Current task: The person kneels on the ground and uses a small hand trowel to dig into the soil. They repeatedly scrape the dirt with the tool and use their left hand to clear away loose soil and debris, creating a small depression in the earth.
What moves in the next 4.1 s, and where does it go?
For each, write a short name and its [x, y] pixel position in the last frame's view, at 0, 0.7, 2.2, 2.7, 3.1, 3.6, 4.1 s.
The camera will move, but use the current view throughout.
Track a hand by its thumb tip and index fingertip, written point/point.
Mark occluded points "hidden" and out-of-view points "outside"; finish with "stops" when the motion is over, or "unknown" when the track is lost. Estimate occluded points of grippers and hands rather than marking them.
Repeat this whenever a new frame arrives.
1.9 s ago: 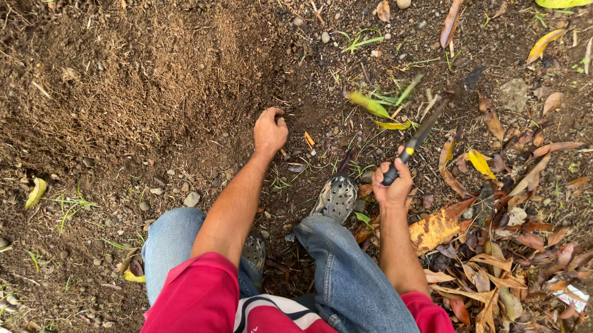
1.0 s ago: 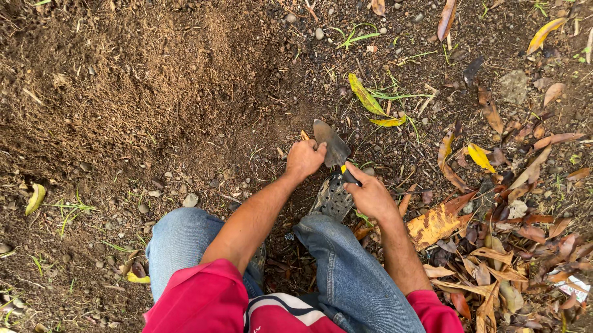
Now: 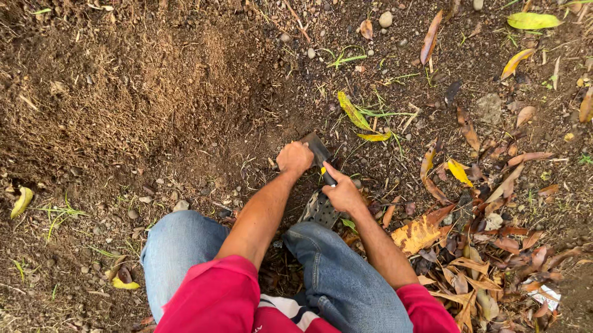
hand trowel with black and yellow handle: [321, 157] [316, 147] [299, 72] [310, 80] [334, 100] [333, 133] [337, 125]
left hand: [307, 144]/[300, 150] [307, 124]/[275, 103] [229, 34]/[231, 9] [226, 20]/[228, 17] [271, 129]/[265, 133] [290, 115]/[302, 99] [291, 124]/[286, 120]
right hand: [326, 190]/[325, 161] [325, 174]/[322, 147] [318, 120]/[320, 88] [324, 126]/[332, 94] [342, 144]/[355, 115] [348, 171]/[352, 147] [347, 163]/[356, 138]

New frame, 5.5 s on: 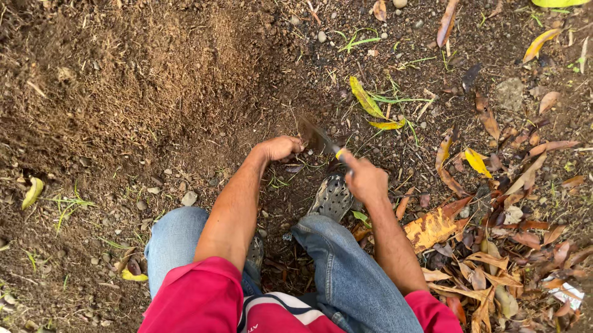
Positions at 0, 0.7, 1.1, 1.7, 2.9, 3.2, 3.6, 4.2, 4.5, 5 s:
hand trowel with black and yellow handle: [330, 144] [341, 140] [455, 126] [349, 129] [326, 165] [328, 164] [327, 165] [311, 154] [303, 142] [291, 126]
tuft of thin dry roots: [302, 139] [301, 134] [299, 123] [294, 95] hidden hidden hidden hidden hidden hidden
left hand: [299, 150]/[299, 154] [296, 129]/[290, 136] [291, 117]/[285, 125] [279, 101]/[277, 109] [299, 144]/[285, 139] [295, 151]/[289, 145] [253, 74]/[246, 63] [302, 148]/[294, 154] [296, 136]/[285, 142] [284, 115]/[257, 103]
right hand: [351, 173]/[343, 153] [345, 184]/[356, 158] [397, 165]/[435, 151] [345, 172]/[362, 147] [341, 200]/[339, 172] [343, 198]/[340, 169] [344, 199]/[341, 171] [317, 185]/[316, 159] [308, 171]/[311, 145] [307, 157]/[300, 128]

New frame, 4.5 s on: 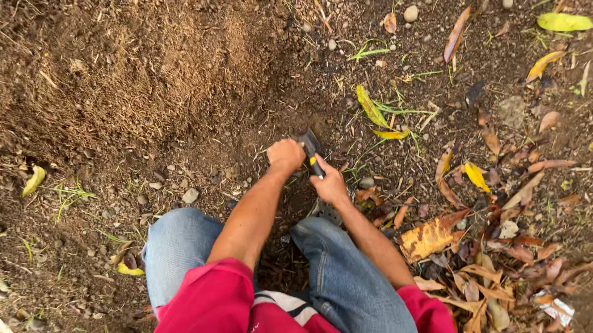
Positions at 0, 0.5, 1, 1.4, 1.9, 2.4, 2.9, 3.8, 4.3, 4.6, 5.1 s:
hand trowel with black and yellow handle: [310, 149] [299, 133] [309, 110] [321, 83] [327, 80] [334, 128] [333, 167] [328, 137] [320, 128] [326, 112] [334, 81]
left hand: [303, 143]/[292, 148] [293, 122]/[266, 108] [283, 69]/[272, 63] [278, 22]/[286, 41] [283, 30]/[286, 12] [305, 94]/[301, 95] [322, 157]/[314, 158] [322, 126]/[296, 109] [314, 114]/[285, 93] [306, 83]/[290, 70] [287, 59]/[293, 46]
right hand: [313, 177]/[317, 152] [314, 164]/[308, 135] [323, 152]/[324, 119] [337, 131]/[342, 99] [339, 128]/[347, 98] [340, 171]/[349, 139] [338, 197]/[339, 175] [336, 164]/[336, 140] [330, 164]/[331, 136] [340, 155]/[345, 124] [347, 125]/[353, 94]

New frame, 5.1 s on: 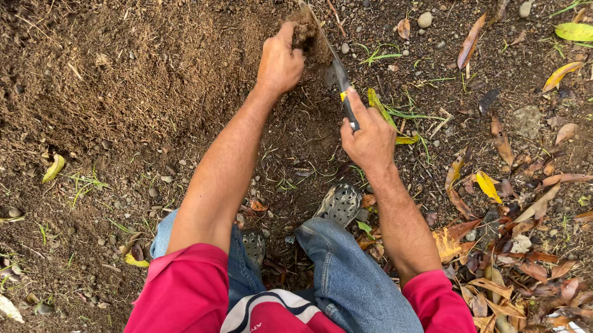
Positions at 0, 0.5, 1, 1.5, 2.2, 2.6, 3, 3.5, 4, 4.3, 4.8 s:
hand trowel with black and yellow handle: [336, 72] [330, 63] [337, 69] [352, 87] [357, 106] [356, 111] [354, 112] [354, 113] [353, 137] [342, 131] [337, 112]
left hand: [291, 48]/[298, 34] [279, 38]/[286, 38] [295, 54]/[292, 55] [259, 29]/[241, 9] [311, 84]/[311, 89] [299, 92]/[291, 80] [292, 85]/[287, 84] [288, 70]/[292, 56] [345, 140]/[334, 147] [332, 132]/[323, 134] [325, 111]/[314, 115]
right hand: [347, 119]/[355, 87] [345, 113]/[352, 79] [352, 118]/[361, 85] [362, 132]/[374, 102] [366, 148]/[377, 119] [364, 151]/[375, 123] [363, 152]/[373, 124] [362, 153]/[373, 125] [356, 175]/[363, 153] [344, 168]/[349, 140] [342, 146]/[346, 116]

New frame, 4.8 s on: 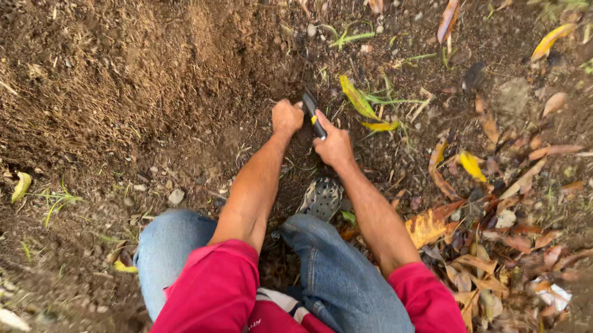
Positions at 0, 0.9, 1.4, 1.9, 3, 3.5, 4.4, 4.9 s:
hand trowel with black and yellow handle: [310, 108] [304, 111] [301, 89] [293, 72] [300, 75] [312, 82] [328, 107] [335, 126]
left hand: [301, 107]/[291, 112] [278, 71]/[268, 85] [255, 48]/[267, 52] [240, 24]/[246, 30] [241, 24]/[239, 24] [244, 60]/[245, 60] [250, 59]/[255, 56] [299, 112]/[292, 92]
right hand: [319, 141]/[319, 111] [320, 151]/[318, 121] [322, 133]/[322, 105] [317, 115]/[317, 83] [324, 115]/[328, 85] [332, 120]/[337, 93] [345, 144]/[349, 115] [351, 166]/[356, 137]

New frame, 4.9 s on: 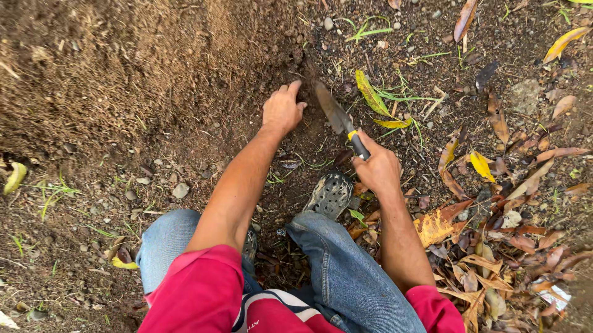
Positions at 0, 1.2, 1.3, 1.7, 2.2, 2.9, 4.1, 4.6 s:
hand trowel with black and yellow handle: [341, 119] [360, 95] [352, 96] [343, 105] [344, 103] [343, 101] [334, 125] [367, 107]
left hand: [304, 105]/[297, 84] [290, 110]/[285, 111] [296, 106]/[288, 103] [295, 89]/[292, 90] [290, 118]/[285, 118] [287, 111]/[284, 107] [301, 85]/[291, 63] [300, 135]/[299, 133]
right hand: [357, 160]/[362, 131] [356, 142]/[375, 114] [353, 145]/[370, 118] [349, 151]/[364, 123] [345, 148]/[362, 122] [347, 143]/[363, 120] [346, 161]/[351, 132] [360, 156]/[379, 129]

